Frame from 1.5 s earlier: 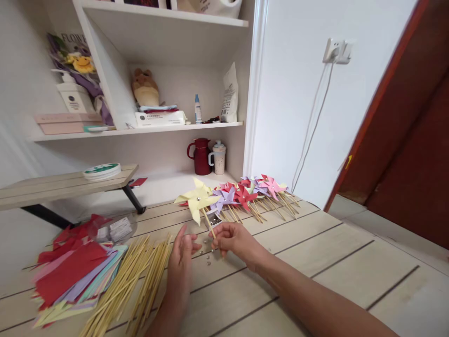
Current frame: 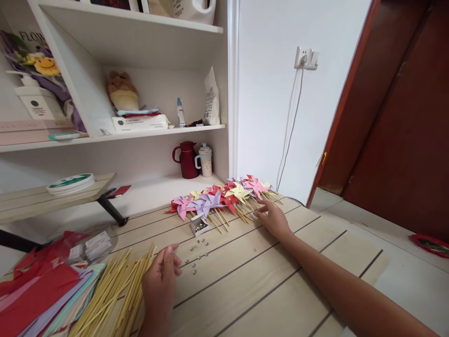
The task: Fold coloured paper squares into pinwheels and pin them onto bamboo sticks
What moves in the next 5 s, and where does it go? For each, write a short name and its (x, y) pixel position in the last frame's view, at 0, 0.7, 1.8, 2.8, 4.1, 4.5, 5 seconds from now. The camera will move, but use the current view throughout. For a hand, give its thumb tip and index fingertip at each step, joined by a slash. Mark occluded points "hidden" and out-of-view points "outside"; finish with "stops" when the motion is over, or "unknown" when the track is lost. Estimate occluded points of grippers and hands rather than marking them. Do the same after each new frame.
red paper square: (37, 296) (37, 296) (50, 298) (12, 274) (184, 257) (182, 257) (185, 254)
left hand: (172, 247)/(178, 247) (173, 257)/(182, 251) (56, 314)/(68, 292) outside/(22, 277) (176, 252)/(190, 237) (170, 250)/(189, 237) (181, 255)/(192, 240)
right hand: (256, 213)/(256, 204) (236, 239)/(242, 248) (232, 244)/(235, 249) (226, 238)/(227, 241) (186, 253)/(186, 250) (191, 248)/(197, 238) (192, 248)/(195, 240)

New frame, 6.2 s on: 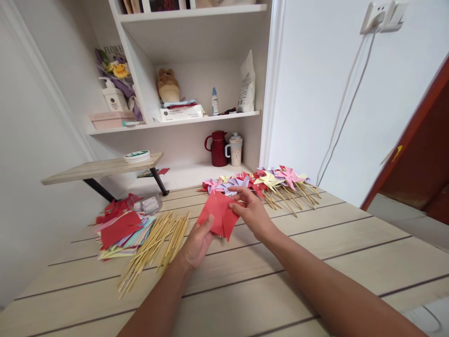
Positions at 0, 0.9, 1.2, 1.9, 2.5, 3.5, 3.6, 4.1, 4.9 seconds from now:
left hand: (213, 213)/(223, 207) (206, 209)/(210, 207) (205, 209)/(209, 205) (212, 212)/(220, 212) (207, 208)/(214, 204) (217, 213)/(221, 206) (214, 211)/(218, 205) (209, 209)/(215, 204) (219, 215)/(219, 208)
right hand: (230, 205)/(228, 191) (224, 209)/(222, 208) (223, 214)/(217, 206) (218, 218)/(217, 218) (218, 223)/(216, 224) (221, 218)/(223, 214) (223, 217)/(219, 213) (218, 217)/(222, 220) (219, 215)/(225, 221)

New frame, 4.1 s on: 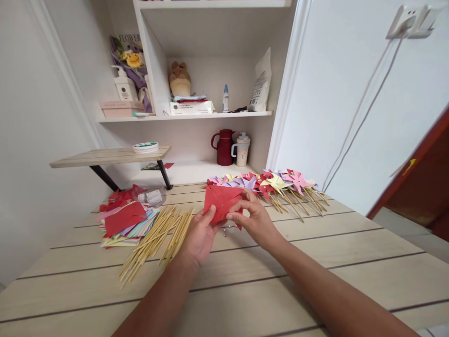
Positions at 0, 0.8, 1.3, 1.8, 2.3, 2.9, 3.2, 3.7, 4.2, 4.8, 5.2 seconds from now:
red paper square: (223, 204) (225, 203) (221, 201) (231, 210) (228, 210) (227, 207) (227, 208) (226, 209) (221, 209) (216, 210) (220, 212)
left hand: (218, 205)/(223, 200) (227, 212)/(227, 205) (217, 207)/(215, 201) (221, 215)/(225, 207) (227, 211)/(216, 196) (227, 211)/(225, 203) (227, 211)/(227, 205) (225, 210)/(226, 207) (221, 209)/(220, 207) (214, 208)/(212, 208) (219, 208)/(220, 205)
right hand: (226, 213)/(230, 218) (227, 211)/(233, 218) (234, 203)/(239, 184) (228, 213)/(226, 204) (227, 214)/(229, 216) (228, 212)/(227, 208) (228, 212)/(226, 208) (227, 212)/(225, 209) (229, 206)/(226, 211) (235, 205)/(234, 199) (231, 212)/(230, 192)

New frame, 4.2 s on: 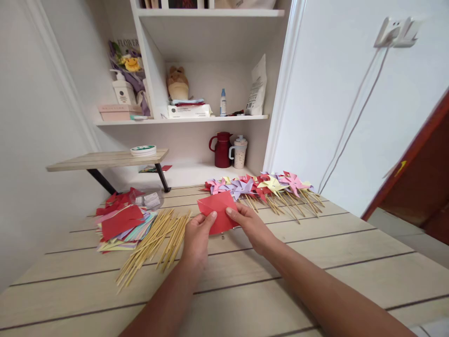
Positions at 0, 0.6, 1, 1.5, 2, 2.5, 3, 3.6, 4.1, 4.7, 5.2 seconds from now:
right hand: (226, 209)/(223, 213) (232, 208)/(231, 202) (228, 215)/(228, 195) (229, 219)/(229, 219) (225, 228)/(222, 223) (222, 230)/(221, 230) (226, 224)/(224, 220) (223, 220)/(229, 224) (221, 223)/(227, 229) (222, 220)/(221, 217) (225, 220)/(222, 212)

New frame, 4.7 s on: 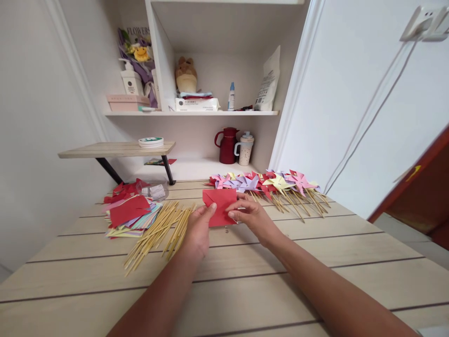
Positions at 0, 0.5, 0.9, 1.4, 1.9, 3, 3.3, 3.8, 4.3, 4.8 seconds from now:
left hand: (220, 203)/(220, 201) (218, 203)/(218, 199) (218, 202)/(219, 200) (220, 203)/(221, 201) (227, 208)/(226, 211) (220, 203)/(220, 201) (219, 202)/(219, 199) (224, 205)/(224, 205) (227, 206)/(227, 204) (229, 206)/(229, 202)

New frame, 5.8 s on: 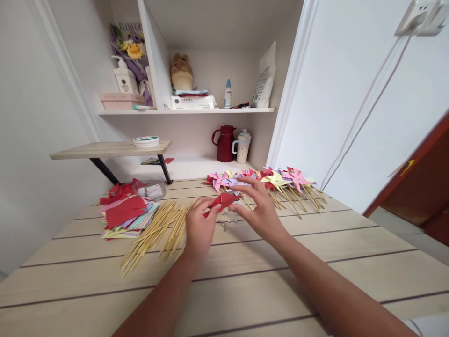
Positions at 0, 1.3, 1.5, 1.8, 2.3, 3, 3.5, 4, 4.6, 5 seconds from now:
red paper square: (223, 200) (227, 207) (224, 207) (211, 203) (216, 203) (216, 199) (216, 203) (219, 206) stops
left hand: (221, 204)/(222, 204) (228, 204)/(227, 203) (224, 202)/(222, 204) (210, 198)/(208, 200) (215, 199)/(215, 201) (216, 200)/(216, 203) (213, 198)/(214, 201) (217, 202)/(217, 204) (217, 200)/(218, 202) (221, 203)/(221, 206)
right hand: (230, 205)/(231, 189) (226, 208)/(226, 208) (230, 201)/(229, 201) (230, 203)/(232, 184) (220, 218)/(215, 212) (223, 210)/(225, 215) (238, 198)/(237, 187) (231, 204)/(233, 194) (231, 214)/(225, 205) (228, 216)/(225, 213)

